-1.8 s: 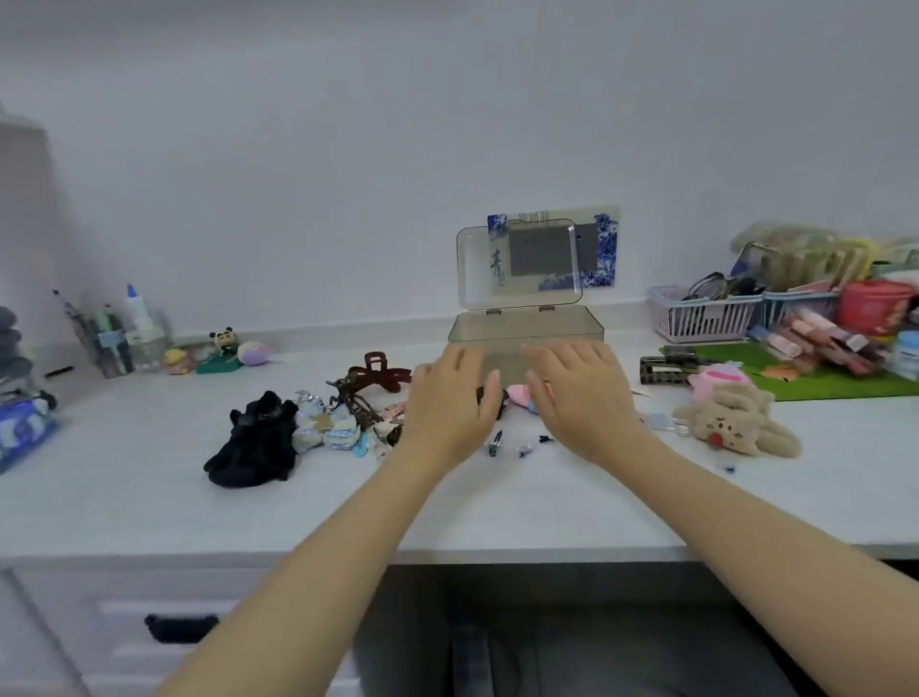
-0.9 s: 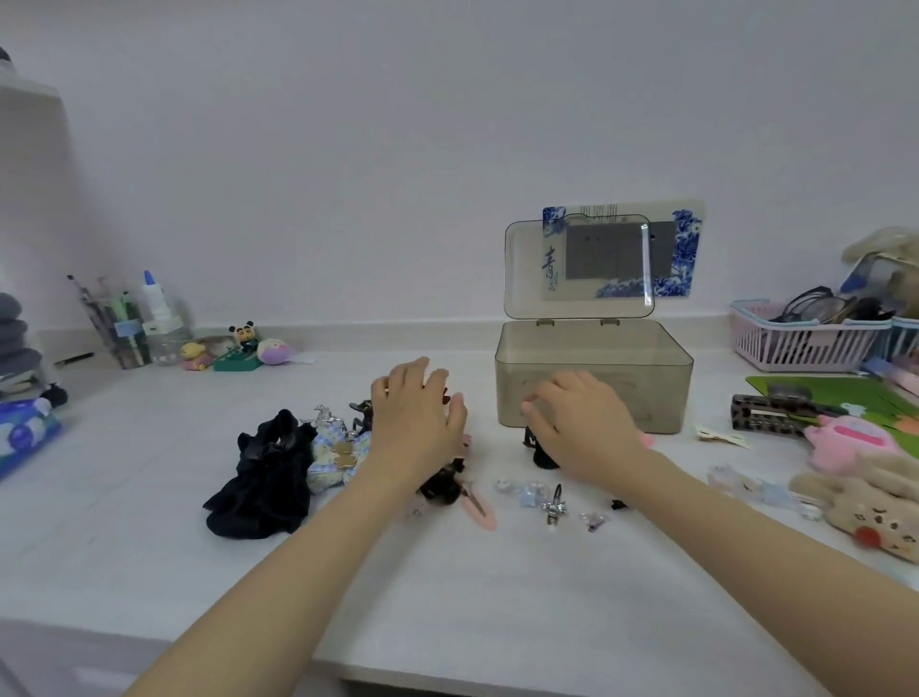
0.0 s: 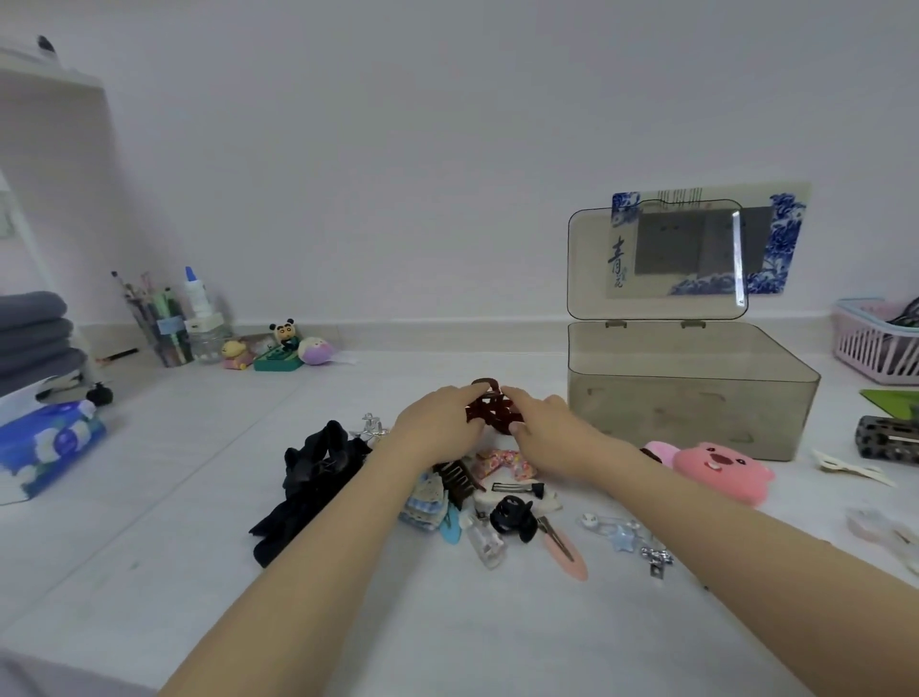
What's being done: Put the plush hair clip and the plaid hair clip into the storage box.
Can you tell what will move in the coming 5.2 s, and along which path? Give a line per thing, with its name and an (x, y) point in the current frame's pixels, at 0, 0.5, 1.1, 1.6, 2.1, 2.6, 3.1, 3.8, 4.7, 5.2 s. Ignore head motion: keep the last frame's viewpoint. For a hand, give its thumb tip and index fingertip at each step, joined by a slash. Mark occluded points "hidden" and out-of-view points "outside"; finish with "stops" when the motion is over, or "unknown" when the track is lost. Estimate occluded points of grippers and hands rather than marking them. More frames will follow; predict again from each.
plaid rectangular hair clip: (890, 438) (890, 438) (890, 438) (890, 438) (890, 438) (890, 438) (890, 438) (895, 462) outside outside
large dark red claw clip: (494, 408) (532, 439) (580, 448) stops
black fabric bow scrunchie: (309, 486) (309, 486) (339, 526) (381, 545) (409, 528) stops
left hand: (479, 413)/(487, 376) (524, 437)/(526, 397) (369, 444)/(374, 473) (432, 439)/(439, 484) (606, 425)/(599, 416) (897, 461)/(879, 443) (870, 465)/(862, 450) (878, 458)/(868, 447) outside outside
right hand: (515, 420)/(500, 380) (554, 449)/(549, 415) (423, 451)/(435, 447) (471, 452)/(486, 456) (656, 440)/(638, 420) outside outside outside outside outside

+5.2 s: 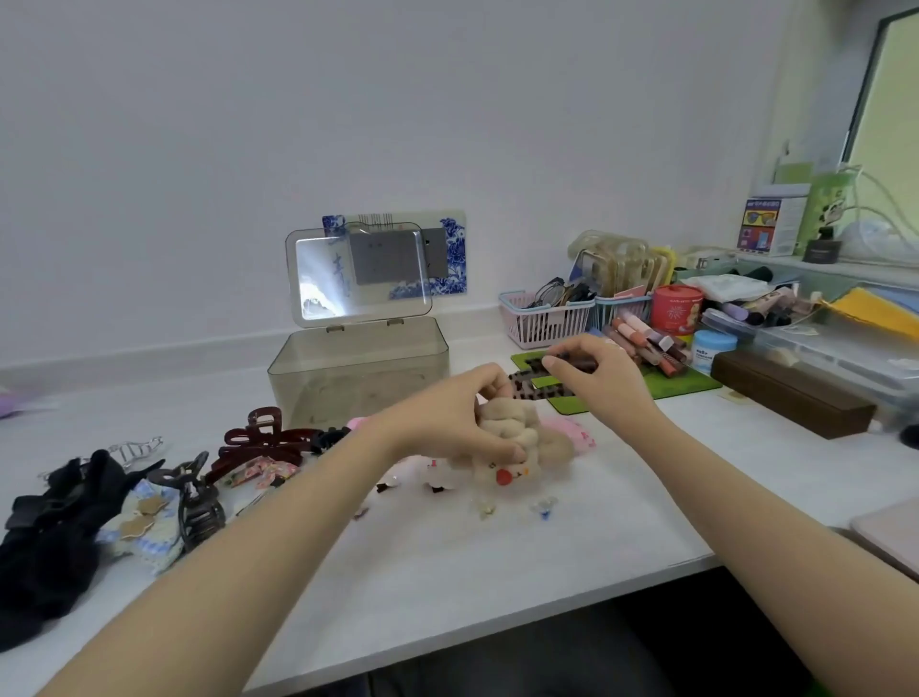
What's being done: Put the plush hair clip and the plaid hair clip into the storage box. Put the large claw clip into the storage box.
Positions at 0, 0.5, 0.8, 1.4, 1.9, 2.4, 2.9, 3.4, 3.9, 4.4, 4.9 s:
beige plush hair clip: (514, 438) (362, 298) (325, 335) (326, 365) (322, 361) (302, 359) (313, 355) stops
plaid rectangular hair clip: (543, 381) (446, 317) (391, 321) (385, 366) (362, 375) (334, 389) (326, 391) (323, 391) (303, 380) stops
large dark red claw clip: (263, 438) (263, 438) (263, 438) (263, 438) (263, 438) (263, 438) (263, 438) (263, 438) (263, 438) (262, 438) (263, 398)
dark brown twisted claw clip: (195, 500) (195, 500) (195, 500) (195, 500) (195, 500) (195, 500) (195, 500) (195, 500) (195, 500) (218, 513) (214, 449)
left hand: (521, 452)/(510, 407) (381, 303)/(357, 275) (356, 318)/(326, 319) (352, 364)/(329, 355) (335, 366)/(336, 351) (332, 360)/(333, 354) (331, 384)/(329, 369) (333, 367)/(331, 357) (267, 385)/(267, 387) (222, 476)/(234, 455) (201, 387)/(221, 381)
right hand: (546, 358)/(544, 355) (442, 298)/(447, 293) (382, 300)/(387, 301) (370, 361)/(381, 355) (369, 369)/(351, 357) (344, 386)/(342, 363) (354, 373)/(347, 372) (347, 370)/(339, 367) (281, 368)/(273, 362) (237, 421)/(238, 401) (242, 376)/(248, 358)

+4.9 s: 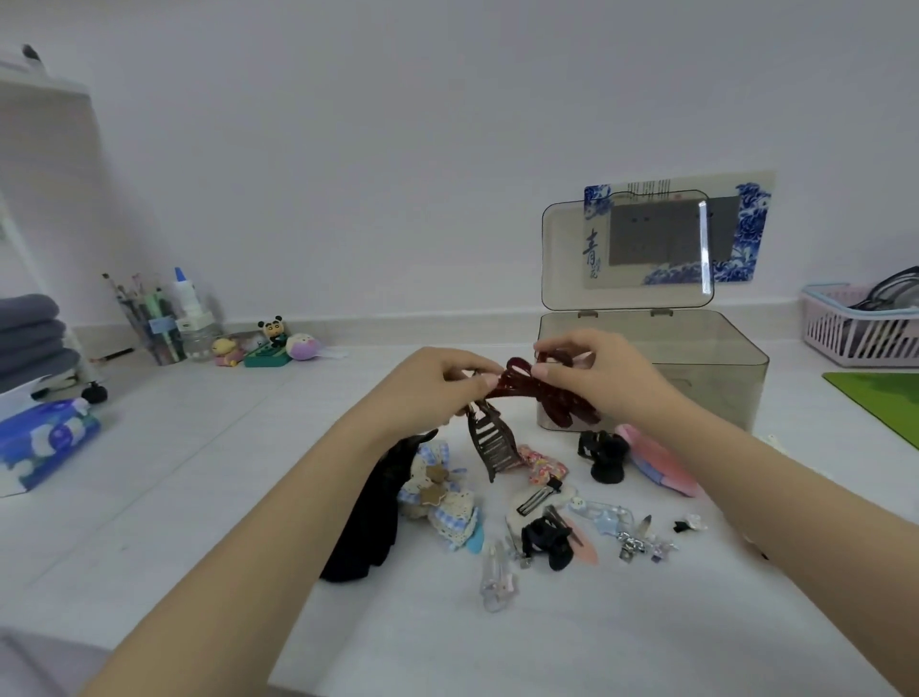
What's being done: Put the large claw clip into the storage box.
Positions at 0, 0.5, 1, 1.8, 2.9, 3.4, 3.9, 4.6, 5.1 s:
large dark red claw clip: (541, 389) (600, 327) (699, 299) (673, 331) (671, 336) (671, 333) (670, 336) (665, 346) (660, 356)
dark brown twisted claw clip: (490, 434) (522, 359) (570, 313) (588, 371) (589, 386) (596, 395) (599, 394) (595, 396) (593, 389)
left hand: (498, 372)/(512, 367) (523, 307)/(548, 291) (598, 284)/(624, 278) (622, 351)/(643, 351) (624, 375)/(641, 375) (607, 368)/(624, 389) (599, 359)/(623, 365) (587, 374)/(589, 380) (587, 359)/(590, 365)
right hand: (530, 364)/(530, 343) (606, 291)/(606, 292) (709, 254)/(712, 257) (664, 298)/(684, 288) (664, 300)/(679, 293) (662, 301)/(673, 297) (659, 323)/(668, 305) (666, 339)/(658, 315) (661, 351)/(658, 328)

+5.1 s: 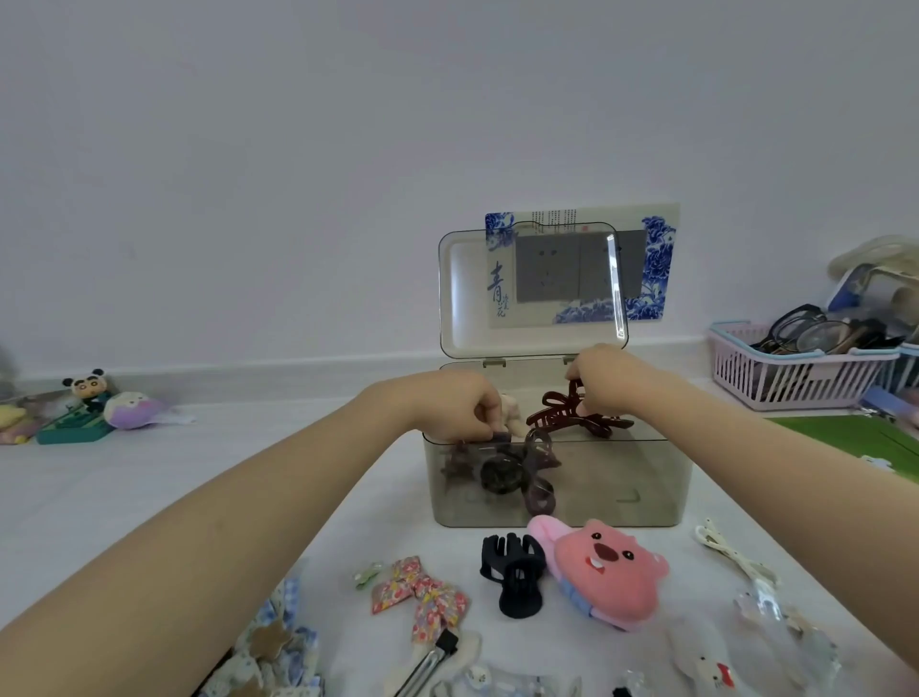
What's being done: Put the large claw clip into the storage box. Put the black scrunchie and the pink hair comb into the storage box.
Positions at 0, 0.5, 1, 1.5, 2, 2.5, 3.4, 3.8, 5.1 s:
large dark red claw clip: (577, 412) (594, 420) stops
black fabric bow scrunchie: (239, 631) (239, 631) (239, 631) (239, 631) (239, 631) (239, 631) outside outside (488, 395)
pink cartoon hair comb: (603, 571) (603, 571) (603, 571) (603, 571) (603, 571) (603, 571) (547, 560) (513, 559) (624, 412)
left hand: (493, 427)/(497, 433) (491, 426)/(494, 431) (490, 421)/(497, 425) (487, 420)/(494, 432) (493, 421)/(494, 439) (463, 396)/(493, 404) (247, 597)/(267, 536) (257, 633)/(204, 545) (478, 330)/(475, 318)
right hand: (577, 407)/(573, 377) (505, 438)/(501, 435) (527, 441)/(523, 448) (501, 454)/(512, 451) (511, 446)/(510, 445) (507, 412)/(507, 410) (535, 559)/(521, 517) (494, 564)/(480, 494) (633, 360)/(617, 388)

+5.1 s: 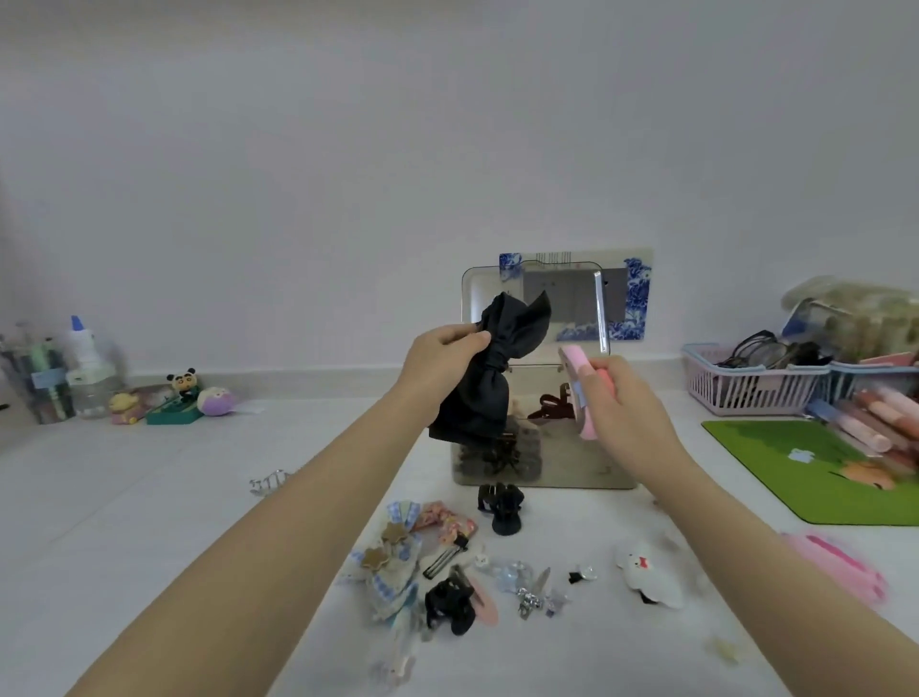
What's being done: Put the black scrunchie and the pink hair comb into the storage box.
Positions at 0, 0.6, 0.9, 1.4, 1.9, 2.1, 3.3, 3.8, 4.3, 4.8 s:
black fabric bow scrunchie: (491, 365) (587, 374) (578, 402) (594, 415) (565, 404) stops
pink cartoon hair comb: (582, 388) (656, 330) (637, 350) (626, 367) (608, 375) (592, 374) (597, 452) (595, 451) (585, 452) (585, 452)
left hand: (489, 334)/(487, 327) (567, 380)/(596, 358) (570, 408)/(588, 393) (587, 432)/(597, 406) (574, 383)/(580, 368) (555, 372)/(572, 376) (566, 432)/(565, 447) (575, 413)/(572, 428) (446, 400)/(467, 403) (337, 484)/(318, 450)
right hand: (584, 352)/(581, 375) (662, 301)/(656, 309) (642, 317)/(634, 341) (611, 339)/(615, 349) (592, 381)/(585, 356) (575, 390)/(566, 351) (598, 436)/(603, 430) (595, 421)/(609, 418) (464, 404)/(454, 393) (375, 475)/(373, 455)

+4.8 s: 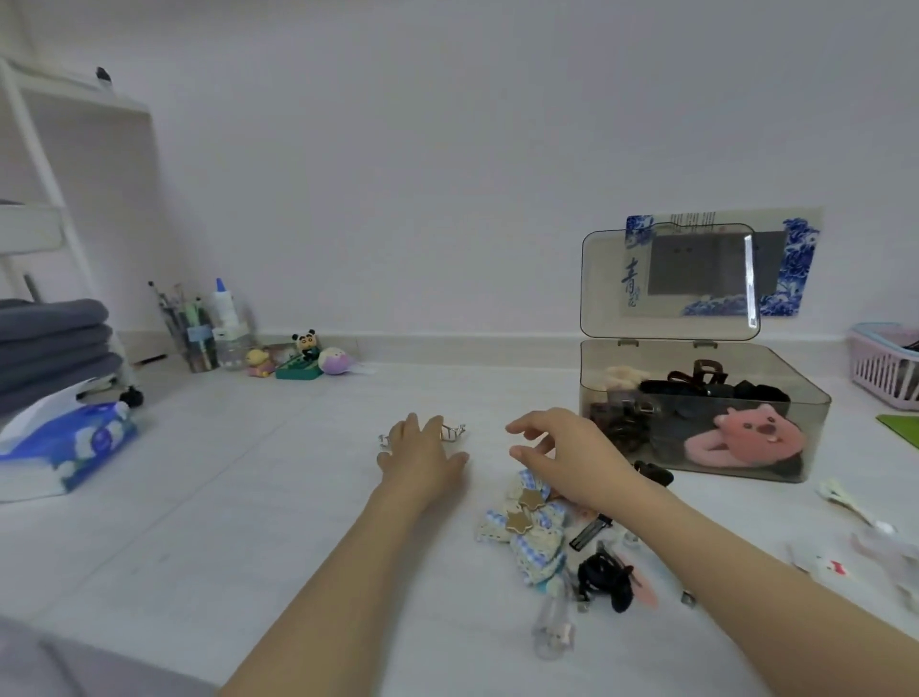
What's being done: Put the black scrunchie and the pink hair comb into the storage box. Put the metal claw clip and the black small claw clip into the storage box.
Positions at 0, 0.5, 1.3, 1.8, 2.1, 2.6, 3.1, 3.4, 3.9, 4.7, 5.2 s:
pink cartoon hair comb: (748, 437) (748, 437) (748, 437) (767, 429) (760, 428) (781, 418) (789, 414) (792, 415) (802, 408) (801, 424) (801, 424)
silver metal claw clip: (438, 435) (465, 442) (724, 349) (718, 322) (716, 351) (727, 401) (716, 415) (722, 412) (715, 411) (739, 408) (739, 408)
left hand: (461, 448)/(439, 414) (464, 457)/(459, 446) (723, 370)/(730, 310) (727, 310)/(696, 291) (730, 326)/(709, 331) (751, 375)/(734, 373) (749, 392)/(730, 389) (748, 394)/(733, 390) (740, 408)/(737, 398) (748, 359)/(743, 369) (684, 466)/(677, 462)
right hand: (509, 443)/(503, 422) (515, 442)/(511, 428) (744, 322)/(724, 343) (770, 394)/(750, 397) (762, 405)/(743, 411) (776, 381)/(758, 392) (767, 390)/(780, 412) (767, 402)/(759, 414) (768, 389)/(790, 405) (774, 348)/(754, 386) (719, 449)/(697, 461)

